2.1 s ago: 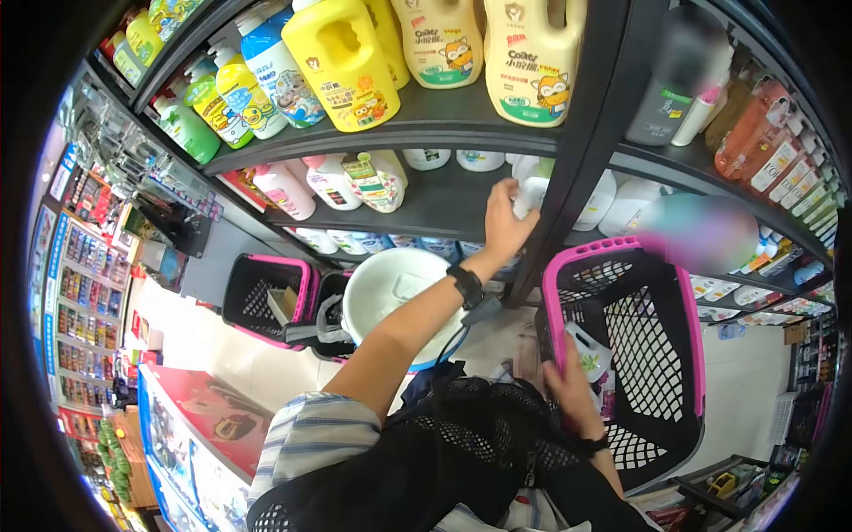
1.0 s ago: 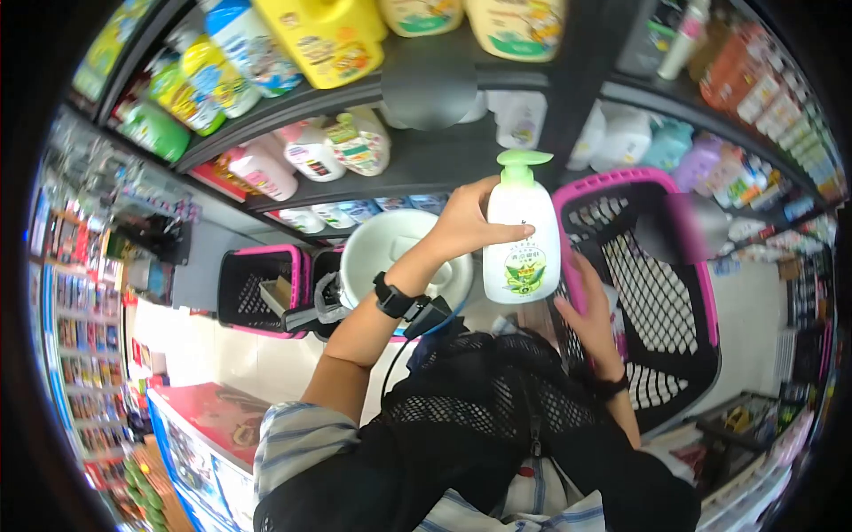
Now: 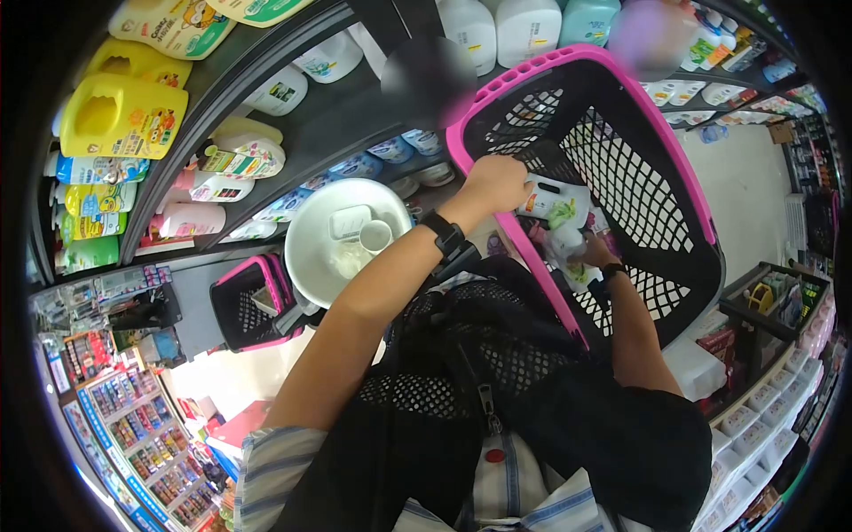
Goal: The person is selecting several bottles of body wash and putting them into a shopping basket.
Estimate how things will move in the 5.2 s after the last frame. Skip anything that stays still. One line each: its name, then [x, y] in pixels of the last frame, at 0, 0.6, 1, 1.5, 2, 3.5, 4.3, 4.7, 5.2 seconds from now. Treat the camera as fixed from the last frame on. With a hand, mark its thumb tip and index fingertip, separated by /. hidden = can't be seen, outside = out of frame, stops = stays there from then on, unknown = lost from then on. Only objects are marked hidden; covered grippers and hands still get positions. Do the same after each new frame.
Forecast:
white bottle with white pump and lavender label: [358, 59] [358, 59] [366, 55] [376, 62] [345, 179] [572, 242] [588, 268] stops
white bottle with white pump and lavender label: hidden hidden hidden hidden [368, 45] [368, 45] [368, 45] [373, 51] [340, 156]
left hand: [531, 187]/[511, 190] [532, 182]/[513, 191] [354, 48]/[343, 52] [389, 49]/[352, 32] [358, 162]/[327, 143] [572, 207]/[546, 220] [367, 15]/[350, 0] [390, 19]/[373, 5] [347, 137]/[325, 127]
right hand: [568, 264]/[582, 236] [563, 254]/[564, 247] [504, 248]/[514, 221] [501, 257]/[513, 206] [499, 263]/[511, 211] [581, 265]/[592, 241] [521, 264]/[529, 225] stops

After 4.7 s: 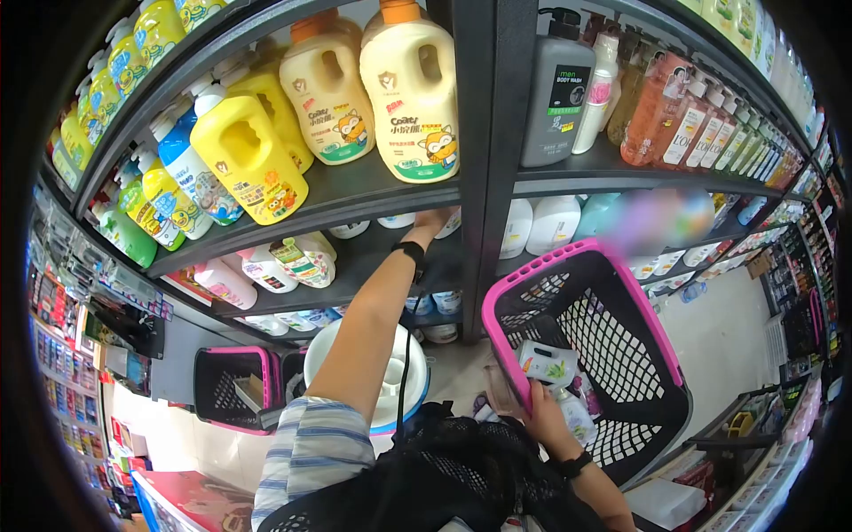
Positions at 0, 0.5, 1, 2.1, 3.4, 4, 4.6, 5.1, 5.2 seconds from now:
white bottle with white pump and lavender label: [447, 222] [411, 300] [521, 352] [542, 323] [543, 330] stops
white bottle with pale green pump and blue leaf label: [395, 221] [395, 221] [395, 221] [395, 221] [395, 221] [394, 228] [403, 312] [474, 416] [504, 405]
left hand: [462, 197]/[452, 180] [419, 287]/[399, 271] [537, 373]/[538, 320] [540, 335]/[525, 341] [413, 191]/[405, 171] [400, 201]/[388, 177] [403, 321]/[369, 272] [454, 483]/[479, 387] [479, 471]/[510, 372]
right hand: [525, 407]/[532, 381] [522, 409]/[531, 380] [519, 377]/[543, 317] [537, 326]/[549, 310] [595, 446]/[594, 441] [587, 426]/[584, 417] [545, 432]/[540, 419] [499, 446]/[498, 391] [526, 432]/[528, 381]

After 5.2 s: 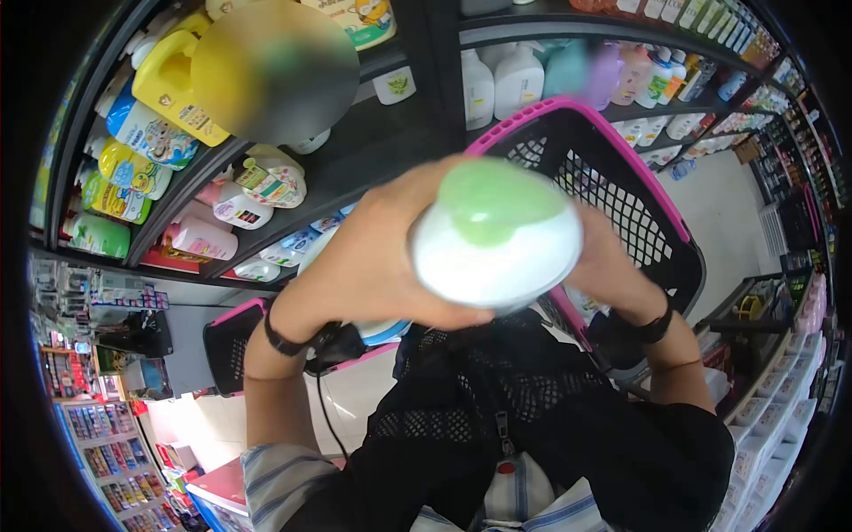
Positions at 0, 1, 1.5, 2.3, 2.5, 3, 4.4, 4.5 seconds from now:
white bottle with pale green pump and blue leaf label: [497, 242] [594, 254] [592, 258] [602, 250] [602, 250] [602, 250] hidden hidden
white bottle with green pump and green leaf label: [394, 85] [394, 85] [394, 85] [392, 97] [392, 101] [391, 110] [601, 250] [596, 253]
left hand: [480, 309]/[484, 168] [534, 213]/[523, 215] [536, 213]/[521, 217] [378, 80]/[364, 76] [388, 61]/[373, 56] [394, 90]/[376, 80] [544, 214]/[528, 211] [543, 215]/[527, 211]
right hand: [528, 261]/[515, 197] [597, 258]/[604, 248] [595, 255]/[598, 253] [530, 270]/[519, 220] [529, 269]/[517, 220] [526, 269]/[515, 216] [600, 261]/[615, 242] [598, 274]/[611, 255]

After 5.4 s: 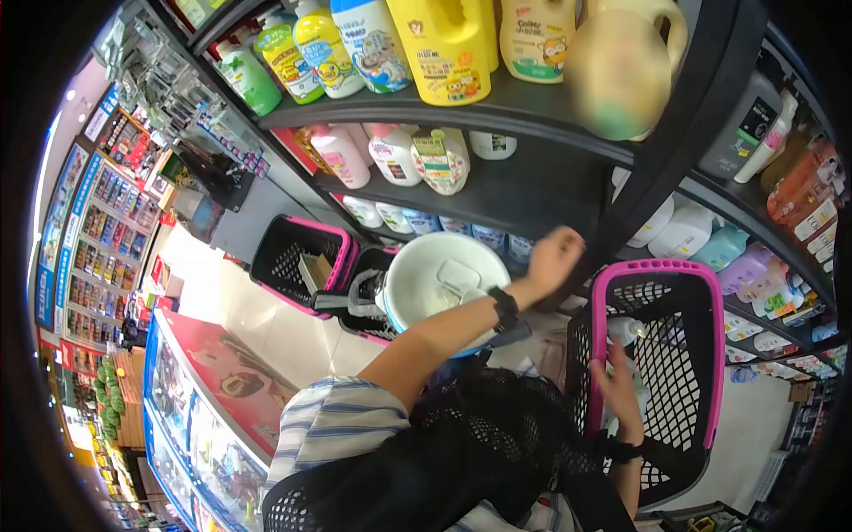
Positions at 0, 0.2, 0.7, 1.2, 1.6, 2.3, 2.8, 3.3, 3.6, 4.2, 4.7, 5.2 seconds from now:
wide white bottle with lime green top: [493, 145] [493, 145] [508, 151] [524, 158] [533, 231] [671, 359] [620, 347] [602, 351] [606, 357] [616, 372] stops
floral bottle with black pump and green tag: [441, 160] [441, 160] [441, 160] [441, 160] [441, 160] [441, 160] [441, 160] [441, 160] [441, 160] [443, 158] [464, 192] [602, 334]
left hand: [579, 241]/[578, 242] [519, 157]/[503, 142] [520, 128]/[506, 108] [542, 163]/[526, 138] [542, 218]/[531, 205] [672, 348]/[696, 318] [623, 333]/[610, 332] [622, 333]/[610, 332] [620, 337]/[609, 334] [447, 163]/[420, 133] [474, 199]/[442, 168] [605, 372]/[619, 310]
right hand: [592, 366]/[617, 335] [583, 363]/[609, 326] [591, 365]/[612, 327] [594, 364]/[613, 326] [586, 364]/[613, 328] [652, 391]/[684, 356] [617, 367]/[634, 351] [595, 365]/[604, 350] [605, 356]/[610, 348] [640, 391]/[640, 385] [627, 396]/[630, 386] [582, 377]/[635, 341]

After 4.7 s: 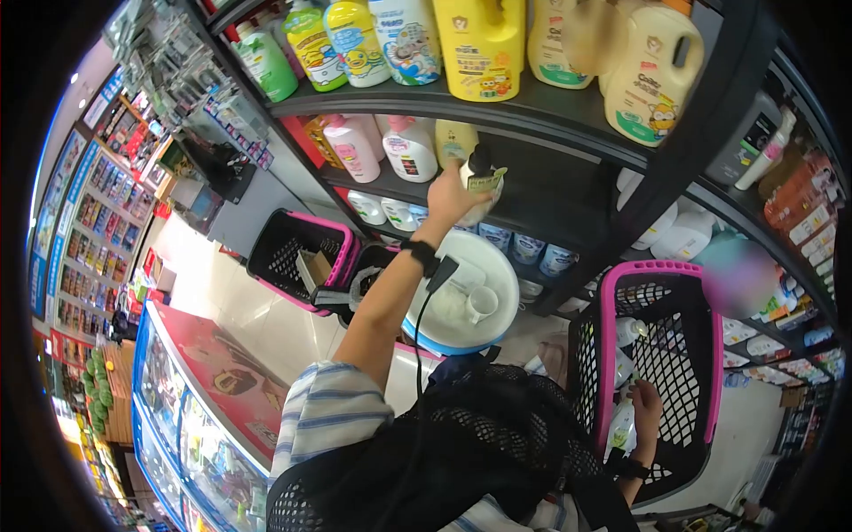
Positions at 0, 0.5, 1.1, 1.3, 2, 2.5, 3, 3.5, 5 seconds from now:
floral bottle with black pump and green tag: [479, 189] [617, 326] [636, 418] [617, 420] hidden hidden hidden hidden [607, 419]
pale yellow bottle with orange pump: [455, 140] [455, 140] [455, 140] [455, 140] [455, 140] [455, 140] [465, 154] [529, 286] [657, 419]
left hand: [492, 196]/[461, 164] [628, 358]/[638, 300] [634, 357]/[629, 346] [634, 358]/[627, 348] [638, 355]/[642, 351] [468, 134]/[452, 115] [480, 152]/[461, 128] [545, 297]/[547, 254] [636, 343]/[624, 339]
right hand: [634, 391]/[636, 381] [603, 365]/[648, 331] [629, 428]/[652, 429] [608, 432]/[629, 433] [613, 377]/[617, 367] [594, 391]/[620, 357] [595, 390]/[618, 359] [569, 371]/[612, 325] [622, 405]/[634, 403]

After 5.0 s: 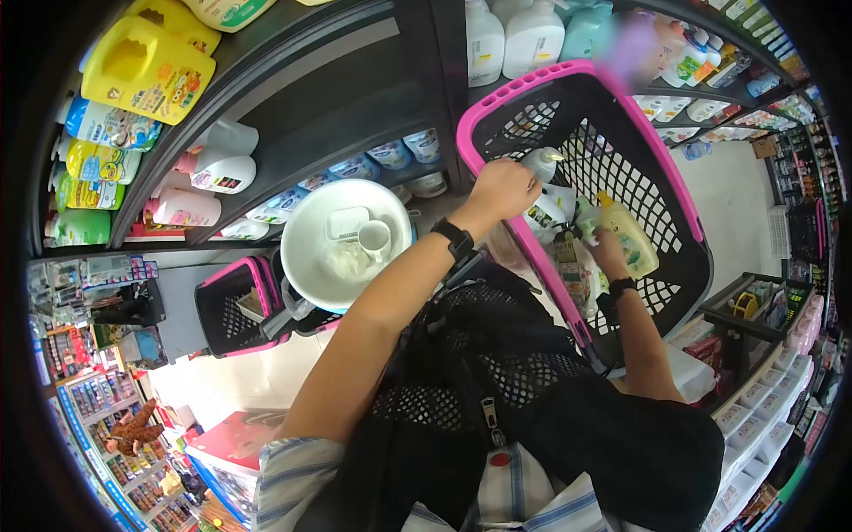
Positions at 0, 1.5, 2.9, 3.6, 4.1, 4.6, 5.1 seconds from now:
white bottle with pale green pump and blue leaf label: hidden hidden hidden [579, 263] [577, 260] [588, 179] [384, 116]
floral bottle with black pump and green tag: [575, 266] [407, 140] [381, 68] stops
left hand: [538, 184]/[523, 188] [404, 181]/[363, 149] [406, 114]/[389, 100] [538, 180]/[533, 175] [536, 185]/[529, 181] [560, 222]/[552, 144] [402, 142]/[369, 123]
right hand: [581, 244]/[594, 234] [462, 186]/[471, 113] [559, 213]/[550, 209] [584, 269]/[607, 242] [573, 272]/[584, 254] [570, 208]/[607, 160] [506, 207]/[527, 172]

